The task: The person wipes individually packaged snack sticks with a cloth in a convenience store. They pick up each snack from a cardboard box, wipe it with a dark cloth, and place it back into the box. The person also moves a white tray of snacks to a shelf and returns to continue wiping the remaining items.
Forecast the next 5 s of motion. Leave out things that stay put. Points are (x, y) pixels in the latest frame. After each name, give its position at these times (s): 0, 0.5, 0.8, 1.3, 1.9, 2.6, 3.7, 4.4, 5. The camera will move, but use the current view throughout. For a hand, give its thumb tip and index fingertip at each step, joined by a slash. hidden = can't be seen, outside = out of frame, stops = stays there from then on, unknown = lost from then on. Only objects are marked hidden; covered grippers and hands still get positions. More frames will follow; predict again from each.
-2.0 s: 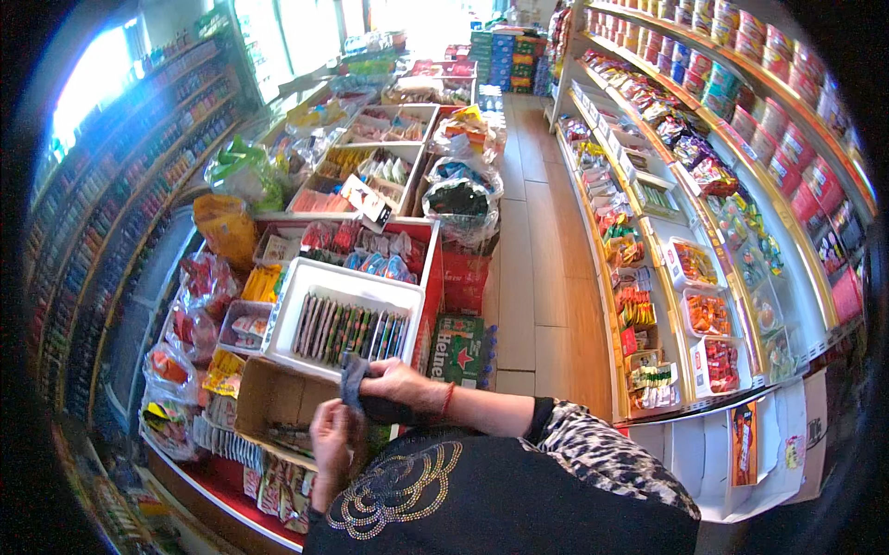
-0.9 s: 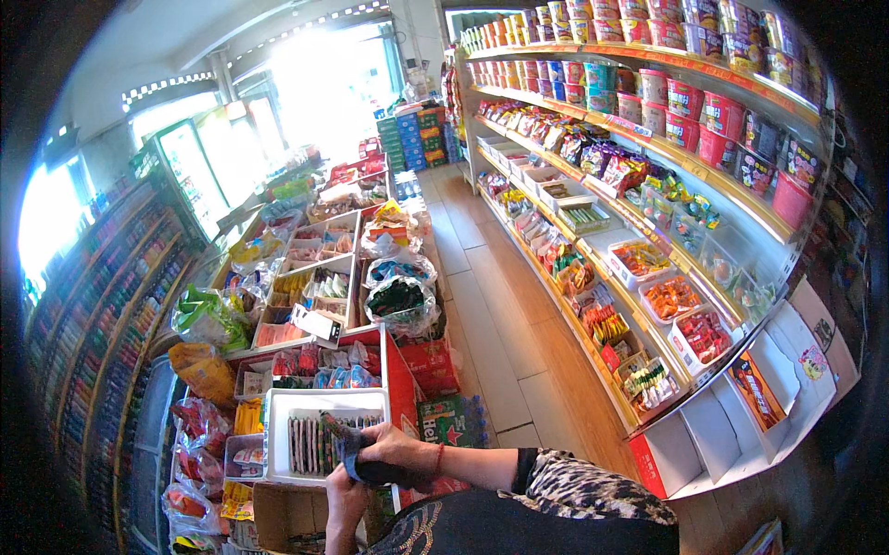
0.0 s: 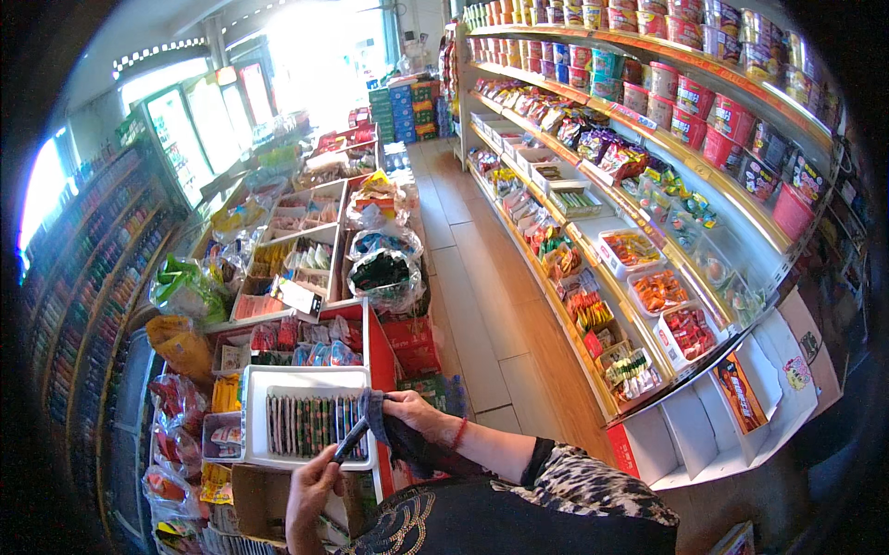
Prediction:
dark blue cloth: (396, 433) (453, 405) (461, 409) (441, 413) (418, 424) (347, 436) (356, 469) (421, 439) (414, 439)
dark wrapped snack stick: (351, 440) (274, 409) (316, 418) (305, 424) hidden hidden hidden hidden hidden
dark wrapped snack stick: hidden hidden hidden hidden (327, 515) (342, 457) (327, 455) (304, 418) hidden
left hand: (336, 464)/(337, 448) (273, 430)/(274, 426) (314, 428)/(312, 427) (301, 439)/(301, 436) (329, 512)/(328, 521) (348, 475)/(345, 452) (318, 447)/(321, 448) (302, 427)/(298, 429) (294, 507)/(290, 505)
right hand: (375, 404)/(364, 409) (462, 362)/(441, 373) (468, 366)/(447, 376) (442, 369)/(426, 381) (415, 381)/(397, 393) (332, 407)/(324, 408) (348, 473)/(334, 465) (410, 427)/(406, 431) (405, 418)/(400, 423)

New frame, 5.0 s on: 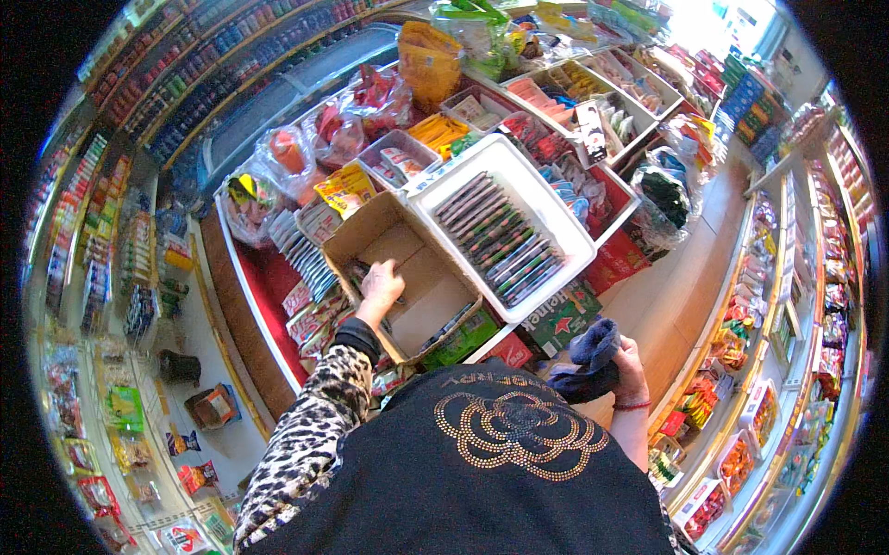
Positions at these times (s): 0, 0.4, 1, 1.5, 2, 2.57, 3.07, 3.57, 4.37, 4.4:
dark blue cloth: (589, 362) (581, 356) (530, 313) (549, 297) (551, 325) (551, 353) (592, 368) (584, 360) stops
dark wrapped snack stick: hidden (378, 268) (512, 253) (538, 294) (564, 278) (534, 301) (496, 216) (483, 229) stops
left hand: (397, 273)/(395, 267) (391, 278)/(384, 264) (486, 284)/(493, 262) (525, 305)/(538, 296) (538, 321)/(541, 310) (527, 262)/(528, 269) (483, 221)/(479, 216) (434, 244)/(438, 240) (480, 240)/(479, 237) (482, 239)/(479, 236)
right hand: (608, 343)/(594, 337) (585, 337)/(572, 336) (524, 288)/(513, 283) (553, 278)/(544, 268) (565, 292)/(549, 285) (546, 344)/(537, 331) (603, 355)/(592, 347) (593, 345)/(583, 341) stops

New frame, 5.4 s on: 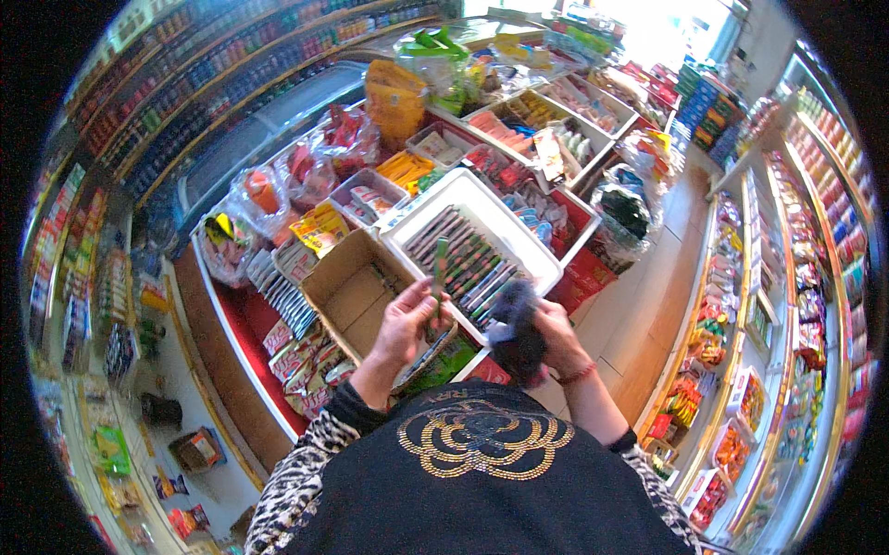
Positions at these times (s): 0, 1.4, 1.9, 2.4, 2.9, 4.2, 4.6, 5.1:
dark blue cloth: (517, 330) (541, 364) (565, 372) (549, 361) (557, 370) (538, 312) (524, 336) (542, 368)
dark wrapped snack stick: (439, 275) (496, 298) (476, 267) hidden hidden hidden hidden hidden
dark wrapped snack stick: (383, 282) (383, 282) (383, 282) (383, 282) (375, 282) (515, 332) (523, 292) (491, 277)
left hand: (432, 298)/(435, 278) (461, 254)/(465, 262) (457, 280)/(455, 277) (400, 298)/(396, 296) (404, 300)/(394, 296) (490, 364)/(521, 350) (495, 336)/(496, 322) (456, 257)/(455, 259)
right hand: (519, 303)/(504, 305) (544, 355)/(533, 345) (574, 354)/(562, 349) (565, 338)/(552, 338) (566, 352)/(554, 348) (559, 275)/(535, 274) (521, 312)/(515, 302) (541, 359)/(534, 353)

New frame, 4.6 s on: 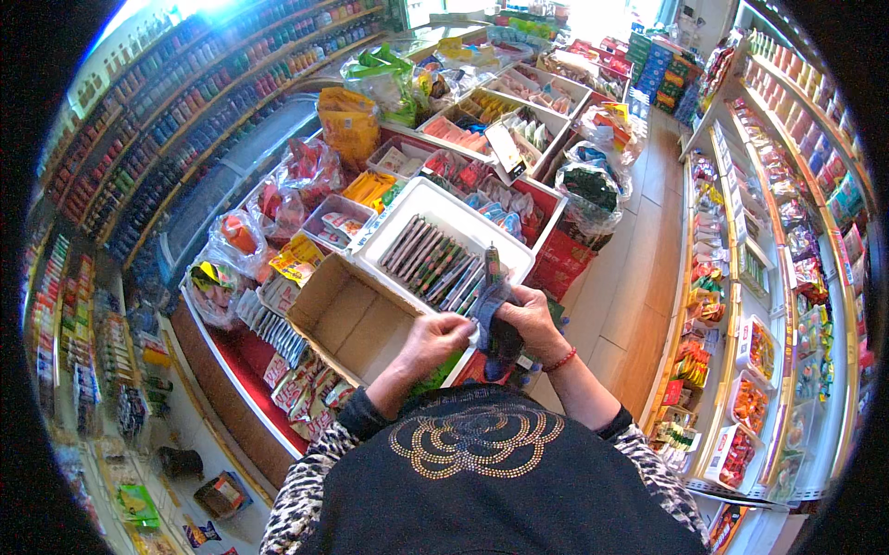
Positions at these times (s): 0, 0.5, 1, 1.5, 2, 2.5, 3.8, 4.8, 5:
dark blue cloth: (497, 326) (526, 356) (573, 364) (599, 343) (591, 330) (513, 322) (655, 379) (739, 400) (735, 398)
white plastic snack tray: (443, 254) (443, 254) (443, 254) (443, 254) (443, 254) (443, 258) (574, 344) (718, 363) (711, 347)
dark wrapped snack stick: (490, 284) (458, 271) (432, 257) hidden hidden hidden hidden hidden hidden
left hand: (473, 332)/(472, 318) (419, 263)/(420, 265) (421, 284)/(424, 262) (434, 294)/(438, 284) (399, 291)/(395, 285) (360, 260)/(344, 246) (479, 334)/(476, 330) (670, 347)/(670, 331) (672, 336)/(670, 328)
right hand: (489, 304)/(483, 296) (523, 347)/(516, 342) (577, 354)/(569, 354) (598, 335)/(592, 335) (592, 311)/(584, 318) (510, 294)/(510, 307) (650, 368)/(644, 364) (742, 383)/(738, 383) (744, 379)/(739, 380)

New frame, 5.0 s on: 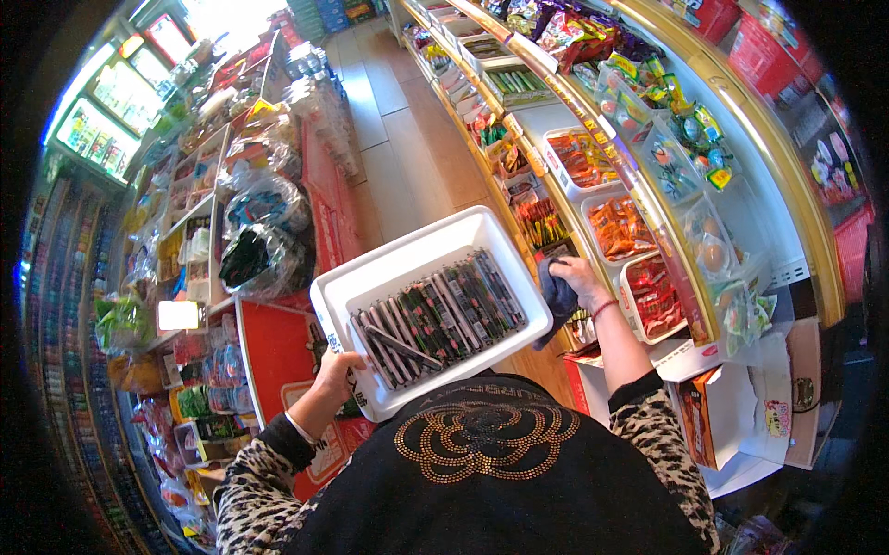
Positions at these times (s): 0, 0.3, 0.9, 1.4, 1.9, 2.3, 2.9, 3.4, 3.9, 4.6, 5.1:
dark blue cloth: (556, 297) (566, 284) (560, 233) (554, 213) (533, 220) (528, 212) (532, 234) (525, 218) (526, 218) (503, 164) (485, 123)
white plastic snack tray: (431, 312) (420, 232) (471, 117) (515, 103) (530, 116) (532, 108) stops
green and white snack carton: (518, 83) (518, 83) (518, 83) (518, 83) (518, 83) (518, 83) (518, 83) (518, 93) (516, 91) (466, 97) (399, 117)
bunch of green snack sticks: (517, 82) (517, 82) (517, 82) (517, 82) (517, 82) (517, 82) (517, 82) (518, 94) (516, 92) (468, 99) (402, 122)
left hand: (360, 363)/(365, 343) (374, 271)/(371, 262) (440, 145)/(433, 142) (503, 120)/(498, 119) (535, 128)/(525, 131) (540, 119)/(536, 131) (524, 100)/(526, 95) (504, 103)/(487, 100) (503, 98)/(485, 91) (449, 113)/(435, 111) (381, 155)/(369, 147)
right hand: (549, 265)/(545, 271) (572, 259)/(570, 266) (560, 227)/(558, 233) (560, 209)/(559, 216) (543, 222)/(545, 228) (537, 208)/(538, 215) (545, 232)/(548, 241) (543, 217)/(544, 227) (540, 215)/(544, 226) (531, 190)/(534, 199) (493, 101)/(478, 113)

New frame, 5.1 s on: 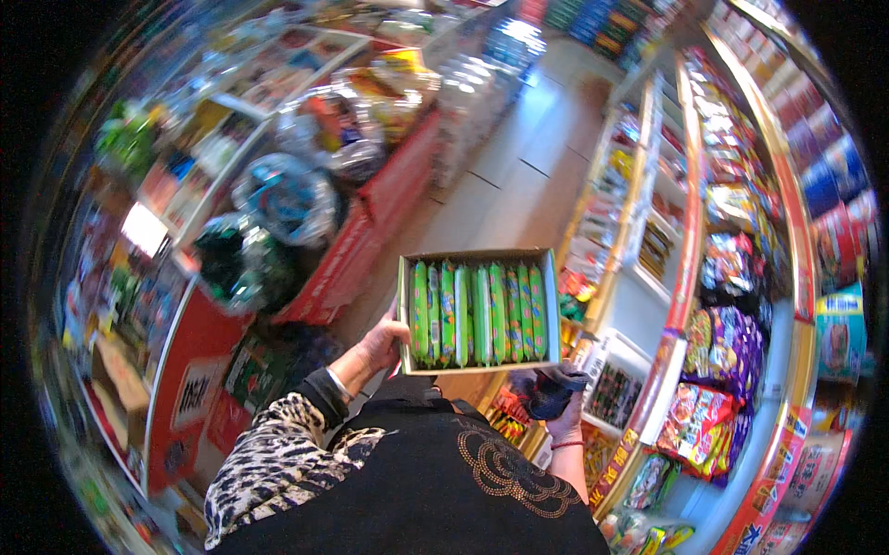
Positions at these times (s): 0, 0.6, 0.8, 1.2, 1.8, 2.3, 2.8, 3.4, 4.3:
dark blue cloth: (547, 391) (355, 430) (271, 431) (164, 412) (142, 381) (121, 409) (96, 394) (92, 404) (88, 401)
green and white snack carton: (478, 312) (200, 423) (145, 436) (114, 419) (98, 403) (91, 394) (96, 380) (80, 394) (56, 413)
bunch of green snack sticks: (476, 315) (190, 436) (137, 448) (108, 430) (90, 413) (83, 406) (90, 395) (83, 418) (81, 429)
left hand: (410, 339)/(422, 290) (212, 457)/(196, 391) (169, 465)/(150, 412) (140, 459)/(133, 428) (121, 444)/(116, 417) (102, 401)/(99, 375) (116, 368)/(123, 360) (94, 390)/(100, 377) (62, 426)/(62, 407)
right hand: (582, 384)/(559, 368) (354, 391)/(345, 373) (259, 400)/(252, 396) (143, 379)/(146, 362) (119, 344)/(128, 345) (111, 401)/(113, 382) (98, 404)/(92, 378) (100, 420)/(91, 403) (70, 387)/(68, 374)

